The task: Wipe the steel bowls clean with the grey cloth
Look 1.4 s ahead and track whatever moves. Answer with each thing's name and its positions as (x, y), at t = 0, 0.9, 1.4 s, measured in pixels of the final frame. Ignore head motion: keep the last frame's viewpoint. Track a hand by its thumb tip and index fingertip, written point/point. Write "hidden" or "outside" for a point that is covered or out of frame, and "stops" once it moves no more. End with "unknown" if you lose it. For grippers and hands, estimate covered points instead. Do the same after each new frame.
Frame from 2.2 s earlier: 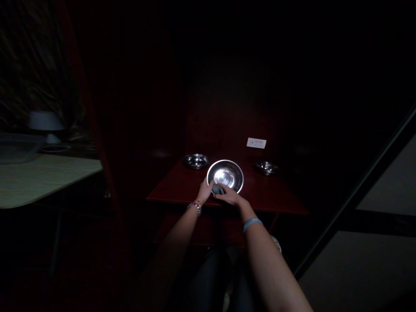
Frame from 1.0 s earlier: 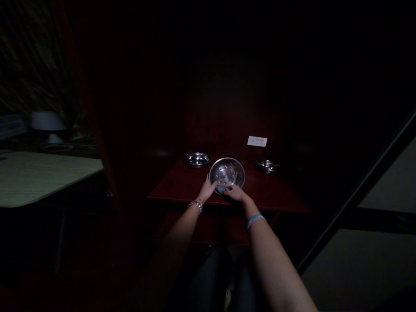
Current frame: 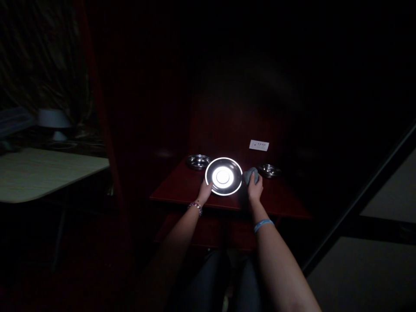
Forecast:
grey cloth: (251, 176) (239, 185) (238, 183)
right hand: (255, 175)/(256, 173) (242, 179)/(243, 180) (231, 187)/(243, 177)

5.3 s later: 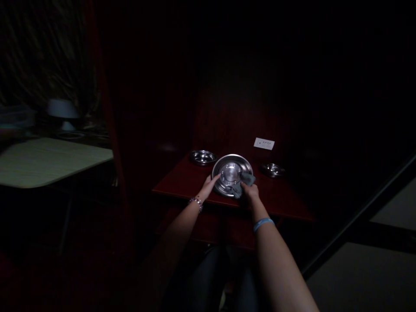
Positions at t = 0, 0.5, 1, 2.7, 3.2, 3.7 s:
large steel bowl: (232, 175) (233, 166) (232, 168) (235, 173) hidden hidden
grey cloth: hidden (239, 179) hidden (247, 179) (264, 175) (255, 170)

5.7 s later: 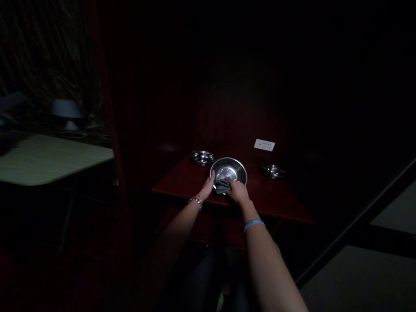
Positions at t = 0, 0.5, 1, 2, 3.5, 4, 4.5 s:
grey cloth: (224, 185) (217, 179) (223, 175) (227, 186) (226, 177) (233, 180) (227, 186)
right hand: (228, 189)/(227, 183) (217, 188)/(217, 183) (220, 186)/(220, 174) (223, 184)/(227, 184) (222, 189)/(223, 176) (229, 188)/(234, 180) (225, 188)/(229, 188)

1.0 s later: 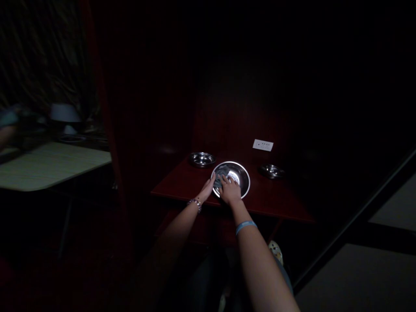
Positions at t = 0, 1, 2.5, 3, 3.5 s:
grey cloth: (222, 176) (226, 187) (225, 178) (232, 181) (226, 187)
right hand: (219, 188)/(219, 175) (222, 186)/(226, 185) (221, 190)/(222, 177) (228, 189)/(233, 181) (224, 190)/(228, 189)

